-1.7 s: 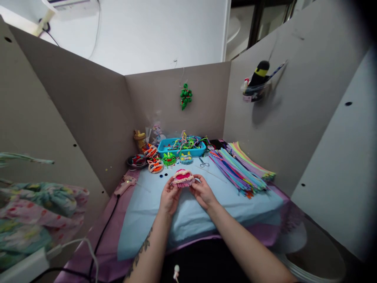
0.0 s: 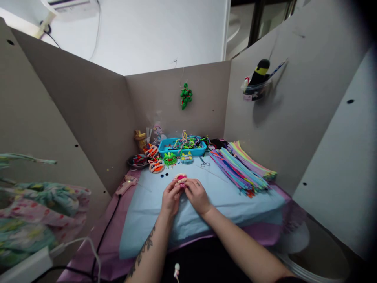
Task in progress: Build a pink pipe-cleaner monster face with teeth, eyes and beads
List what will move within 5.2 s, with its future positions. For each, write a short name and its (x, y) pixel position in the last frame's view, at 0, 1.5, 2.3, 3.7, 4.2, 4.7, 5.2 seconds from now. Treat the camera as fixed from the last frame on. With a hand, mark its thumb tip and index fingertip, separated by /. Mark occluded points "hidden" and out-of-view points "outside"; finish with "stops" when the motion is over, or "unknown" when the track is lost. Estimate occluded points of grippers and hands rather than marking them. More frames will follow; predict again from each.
right hand: (187, 188)/(182, 185) (187, 189)/(184, 184) (190, 185)/(194, 182) (189, 183)/(193, 182) (188, 183)/(189, 182) (191, 182)/(191, 178) (192, 184)/(193, 177)

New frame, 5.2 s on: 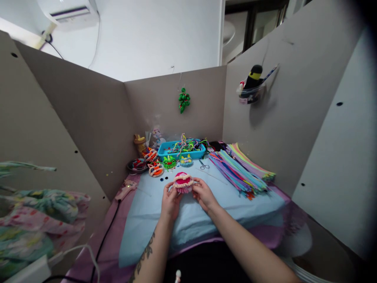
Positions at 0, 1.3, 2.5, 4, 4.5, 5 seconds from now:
pink pipe-cleaner monster face: (183, 183) (182, 185) (179, 187) (178, 177) stops
pink hot glue gun: (127, 188) (127, 188) (127, 188) (123, 185) (142, 182) (157, 185)
black craft eye: (161, 179) (161, 179) (161, 179) hidden hidden (185, 179)
left hand: (176, 188)/(173, 184) (174, 182)/(175, 182) (163, 190)/(169, 188) (122, 193)/(124, 190) (150, 190)/(154, 191) (165, 191)/(167, 189)
right hand: (191, 187)/(192, 180) (191, 187)/(192, 183) (190, 186)/(187, 184) (151, 166)/(151, 164) (178, 201)/(179, 200) (185, 181)/(186, 180)

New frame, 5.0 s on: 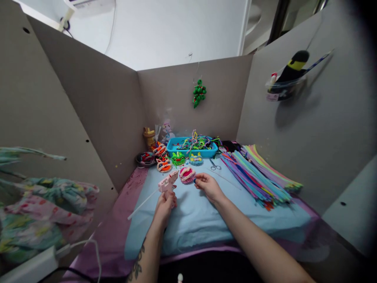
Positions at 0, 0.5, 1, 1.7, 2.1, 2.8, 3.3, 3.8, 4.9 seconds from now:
pink hot glue gun: (167, 183) (174, 186) (176, 188) (177, 188) (177, 188) (155, 177) (144, 178) (144, 178) (149, 184)
black craft eye: (196, 178) (196, 178) (196, 179) (196, 180) (197, 178) (193, 171) (182, 174) (183, 174) (180, 177)
left hand: (174, 189)/(175, 186) (179, 194)/(180, 194) (180, 198)/(181, 198) (183, 199)/(181, 200) (183, 199)/(182, 198) (157, 187)/(154, 178) (146, 188)/(140, 181) (147, 189)/(141, 182) (149, 190)/(144, 183)
right hand: (195, 180)/(196, 179) (198, 179)/(196, 179) (199, 182)/(194, 182) (199, 182)/(193, 182) (199, 181)/(195, 180) (194, 172)/(195, 172) (184, 173)/(186, 172) (189, 174)/(189, 173) (191, 161)/(189, 163)

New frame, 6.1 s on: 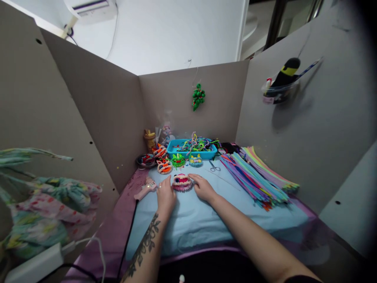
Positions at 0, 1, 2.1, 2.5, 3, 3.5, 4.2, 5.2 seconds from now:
black craft eye: hidden (176, 172) (170, 173) (169, 176) (172, 174) (183, 151) hidden (180, 159)
left hand: (171, 188)/(172, 177) (179, 174)/(177, 170) (171, 173)/(171, 174) (170, 177)/(170, 176) (171, 177)/(172, 177) (183, 153)/(182, 153) (182, 157)/(182, 161) (181, 161)/(182, 159)
right hand: (196, 186)/(186, 176) (199, 184)/(192, 173) (197, 168)/(194, 166) (187, 164)/(187, 166) (186, 162)/(185, 163) (184, 150)/(186, 154) (185, 158)/(186, 159) (212, 158)/(212, 160)

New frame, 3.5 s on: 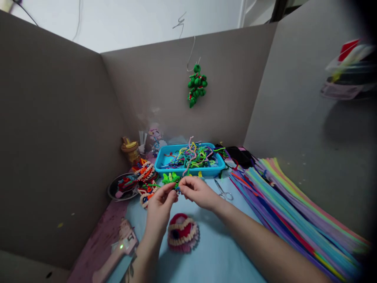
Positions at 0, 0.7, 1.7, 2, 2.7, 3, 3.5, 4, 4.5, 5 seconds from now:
black craft eye: (176, 187) hidden (173, 196) (173, 197) hidden hidden hidden hidden hidden hidden
short blue pipe-cleaner piece: hidden hidden (206, 197) (206, 197) (206, 197) (206, 197) (206, 197) (206, 197) (192, 194) (176, 192)
left hand: (176, 191)/(175, 186) (174, 196)/(176, 200) (175, 199)/(176, 192) (175, 199)/(177, 195) (178, 200)/(179, 197) (177, 200)/(179, 197) (178, 199)/(179, 195) (173, 196)/(174, 198) (175, 197)/(176, 199) (172, 193)/(172, 198)
right hand: (178, 187)/(182, 191) (180, 194)/(182, 197) (219, 178)/(218, 179) (217, 178)/(217, 179) (220, 179)/(221, 178) (220, 181)/(219, 183) (185, 198)/(181, 199) (197, 191)/(190, 191) (209, 198)/(207, 199) (180, 193)/(176, 192)

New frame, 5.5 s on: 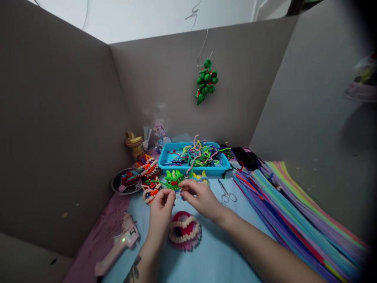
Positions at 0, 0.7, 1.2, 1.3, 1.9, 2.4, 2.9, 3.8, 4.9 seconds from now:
short blue pipe-cleaner piece: (178, 191) (180, 192) (181, 200) (180, 200) (179, 194) stops
left hand: (176, 192)/(175, 196) (180, 194)/(179, 191) (179, 196)/(182, 199) (181, 197)/(182, 199) (182, 198)/(181, 194) (181, 197)/(180, 192) (179, 196)/(179, 192) (180, 199)/(183, 199) (179, 197)/(180, 202)
right hand: (182, 193)/(178, 188) (185, 191)/(184, 194) (189, 204)/(182, 203) (188, 204)/(181, 203) (186, 195)/(183, 198) (184, 195)/(183, 198) (185, 194)/(182, 198) (184, 195)/(187, 202) (182, 198)/(184, 205)

